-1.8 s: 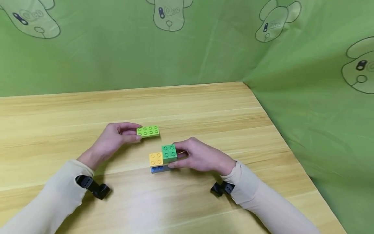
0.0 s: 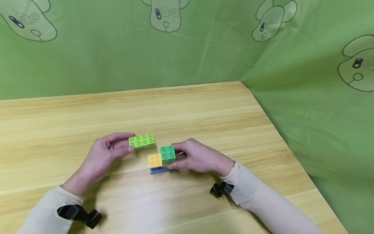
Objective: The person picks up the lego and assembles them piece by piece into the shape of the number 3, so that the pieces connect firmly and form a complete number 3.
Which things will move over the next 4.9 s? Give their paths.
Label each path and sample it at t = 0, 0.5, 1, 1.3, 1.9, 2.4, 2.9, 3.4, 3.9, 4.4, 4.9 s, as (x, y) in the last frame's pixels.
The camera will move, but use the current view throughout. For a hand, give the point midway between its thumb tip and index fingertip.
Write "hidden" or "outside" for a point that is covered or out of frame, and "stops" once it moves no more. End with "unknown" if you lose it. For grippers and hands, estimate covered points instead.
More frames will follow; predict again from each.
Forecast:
lime green flat lego plate: (141, 141) (142, 142) (142, 142) (142, 142) (141, 143) (143, 145) (146, 146) (153, 148) (158, 150) stops
left hand: (144, 142) (145, 143) (145, 143) (145, 144) (143, 145) (145, 147) (148, 148) (154, 150) (159, 151) (162, 153) (163, 154)

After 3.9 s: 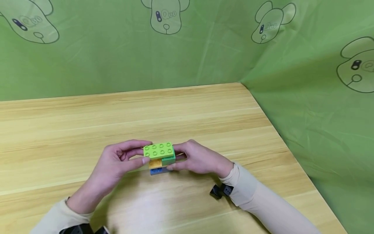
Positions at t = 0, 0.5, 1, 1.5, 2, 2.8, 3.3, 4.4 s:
lime green flat lego plate: (158, 151) (160, 152) (161, 152) (161, 153) (161, 153) (161, 153) (161, 152) (155, 120)
blue, yellow and green lego assembly: (162, 163) (162, 164) (162, 165) (162, 165) (162, 166) (162, 166) (162, 165) (157, 141)
left hand: (159, 152) (163, 154) (163, 155) (164, 155) (164, 154) (163, 155) (162, 161) (159, 137)
right hand: (174, 161) (174, 162) (174, 161) (176, 153) (176, 154) (176, 154) (176, 152) (174, 121)

